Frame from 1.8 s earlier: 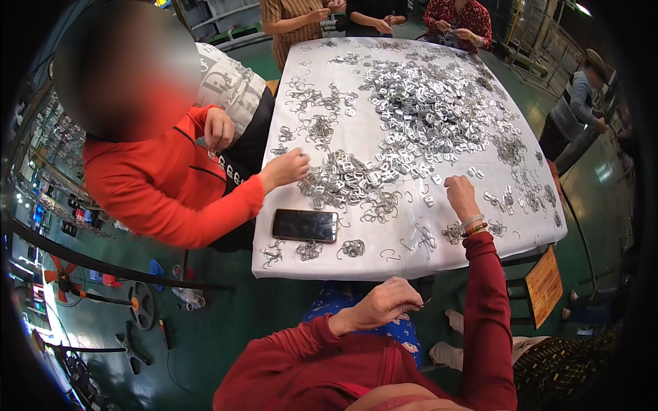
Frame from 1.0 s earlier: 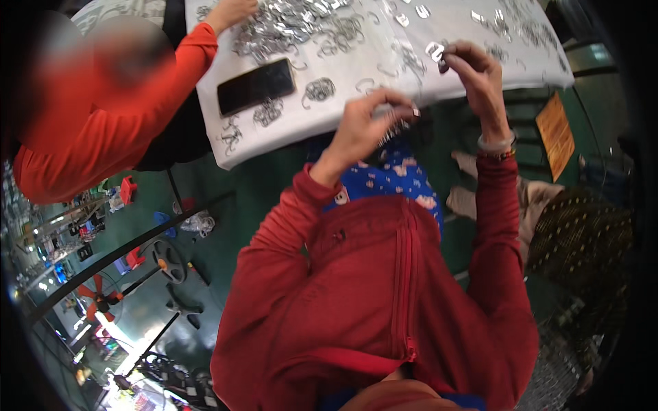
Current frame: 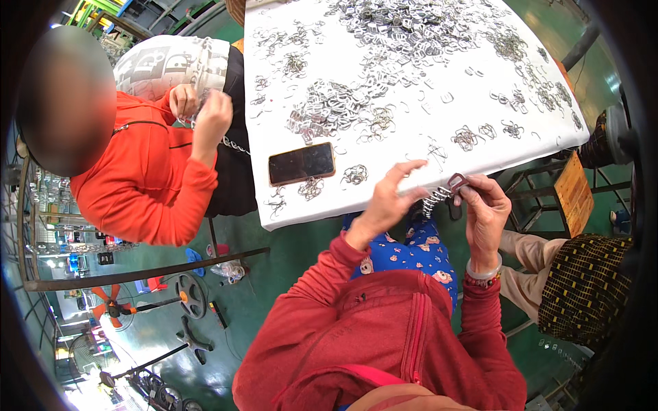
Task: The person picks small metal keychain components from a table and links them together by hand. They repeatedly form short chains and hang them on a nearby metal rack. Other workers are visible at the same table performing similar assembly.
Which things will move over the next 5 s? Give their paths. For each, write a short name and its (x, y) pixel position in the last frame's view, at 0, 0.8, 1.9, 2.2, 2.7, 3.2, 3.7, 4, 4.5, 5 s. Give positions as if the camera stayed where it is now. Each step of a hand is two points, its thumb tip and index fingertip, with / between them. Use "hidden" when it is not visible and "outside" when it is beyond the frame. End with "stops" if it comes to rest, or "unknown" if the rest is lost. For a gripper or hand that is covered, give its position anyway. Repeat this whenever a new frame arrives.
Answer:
chain of linked metal buckles: (437, 197) (439, 198) (477, 205) (476, 238) (587, 360) hidden hidden hidden hidden hidden
left hand: (421, 185)/(422, 171) (355, 107)/(353, 105) (506, 182)/(510, 176) (589, 224)/(602, 219) (570, 187)/(568, 175) (484, 202)/(484, 200) (468, 169)/(473, 166) unknown
right hand: (464, 190)/(467, 181) (464, 195)/(463, 184) (515, 194)/(536, 165) (596, 214)/(610, 199) unknown

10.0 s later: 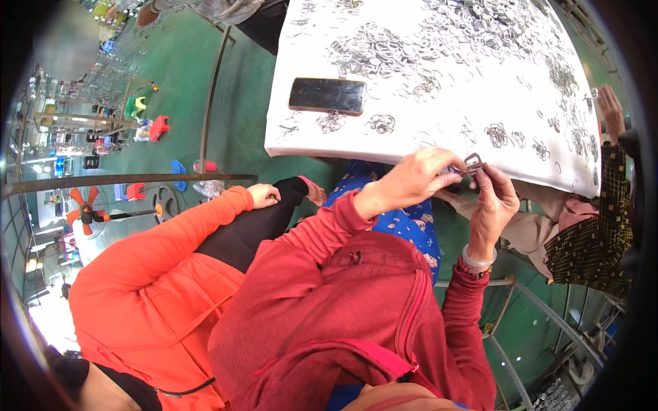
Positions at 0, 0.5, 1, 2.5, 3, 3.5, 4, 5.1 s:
short chain of linked metal buckles: (468, 171) (471, 174) (476, 185) (484, 184) (487, 194) (479, 189) (487, 193) (484, 213)
left hand: (453, 178)/(457, 161) (380, 94)/(377, 92) (469, 184)/(471, 177) (470, 195)/(470, 191) (477, 207)/(476, 199) (456, 119)/(452, 113) (441, 92)/(442, 88) (424, 110)/(425, 107)
right hand: (480, 175)/(485, 164) (481, 184)/(485, 176) (478, 191)/(483, 184) (492, 181)/(493, 171) (493, 204)/(494, 196) (492, 199)/(493, 192) (499, 201)/(499, 196) (493, 225)/(499, 220)

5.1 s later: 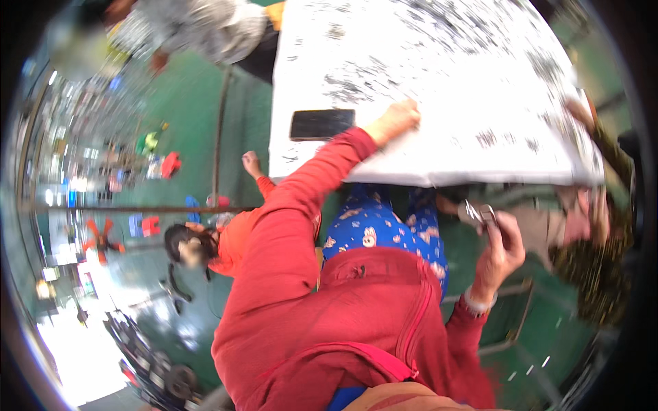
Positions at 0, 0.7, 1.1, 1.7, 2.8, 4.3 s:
short chain of linked metal buckles: (478, 214) (473, 209) (485, 211) (475, 213) (460, 202) (459, 207)
left hand: (414, 126)/(415, 123) (418, 97)/(416, 95) (481, 217)/(483, 211) (460, 216)/(465, 210) (452, 210)/(454, 206) (424, 104)/(423, 101)
right hand: (489, 224)/(494, 218) (493, 209)/(493, 203) (492, 211)/(492, 205) (486, 209)/(488, 202) (471, 193)/(472, 182) (474, 211)/(479, 204)

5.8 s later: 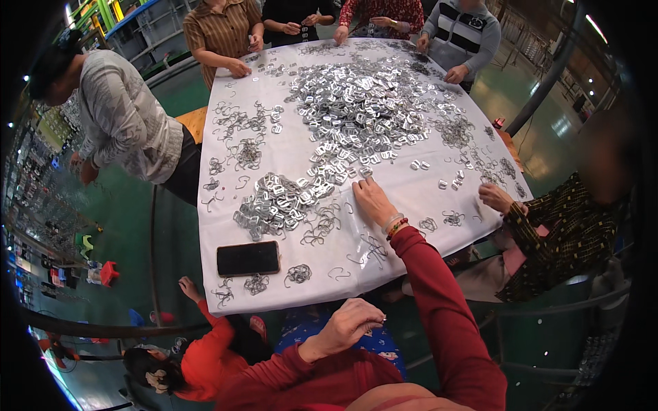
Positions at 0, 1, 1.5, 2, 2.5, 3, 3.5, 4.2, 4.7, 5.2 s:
short chain of linked metal buckles: (378, 323) (404, 299) (394, 297) (395, 302) (396, 312) (390, 313) (395, 305) (396, 302) (401, 303) (386, 314)
silver metal buckle: hidden hidden hidden hidden hidden (366, 172) (396, 245) (409, 298) (406, 301) (395, 311)
left hand: (378, 326)/(379, 318) (397, 310)/(398, 304) (355, 219)/(354, 214) (365, 226)/(366, 222) (401, 303)/(402, 297) (385, 314)/(387, 309) (387, 309)/(390, 304) (344, 230)/(347, 222) (331, 194)/(330, 191) (372, 259)/(374, 256)
right hand: (361, 193)/(360, 191) (412, 302)/(413, 294) (408, 304)/(412, 298) (412, 302)/(411, 297) (405, 304)/(408, 298) (371, 186)/(372, 176) (400, 248)/(397, 241) (413, 305)/(418, 299) (410, 307)/(415, 303) (402, 315)/(404, 310)

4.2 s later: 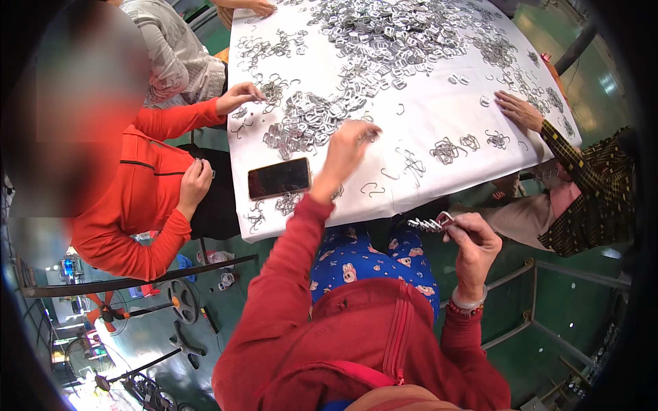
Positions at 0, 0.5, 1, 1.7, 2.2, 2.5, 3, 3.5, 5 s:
short chain of linked metal buckles: (430, 223) (435, 225) (418, 237) (411, 243) (421, 246) (423, 241) (420, 248) (425, 236) (414, 215)
silver metal buckle: (444, 219) (441, 222) (428, 234) (427, 243) (433, 247) (434, 244) (428, 245) hidden hidden
left hand: (377, 143)/(379, 134) (363, 108)/(363, 105) (404, 172)/(408, 170) (299, 155)/(301, 150) (330, 174)/(327, 171) (349, 134)/(345, 133) (345, 126)/(344, 126) (422, 244)/(421, 237) (407, 227)/(406, 219)
right hand: (449, 228)/(454, 222) (446, 232)/(450, 226) (436, 240)/(438, 233) (436, 250)/(438, 243) (440, 256)/(446, 250) (442, 255)/(447, 247) (436, 250)/(439, 245) (430, 242)/(435, 234) (425, 213)/(423, 200)

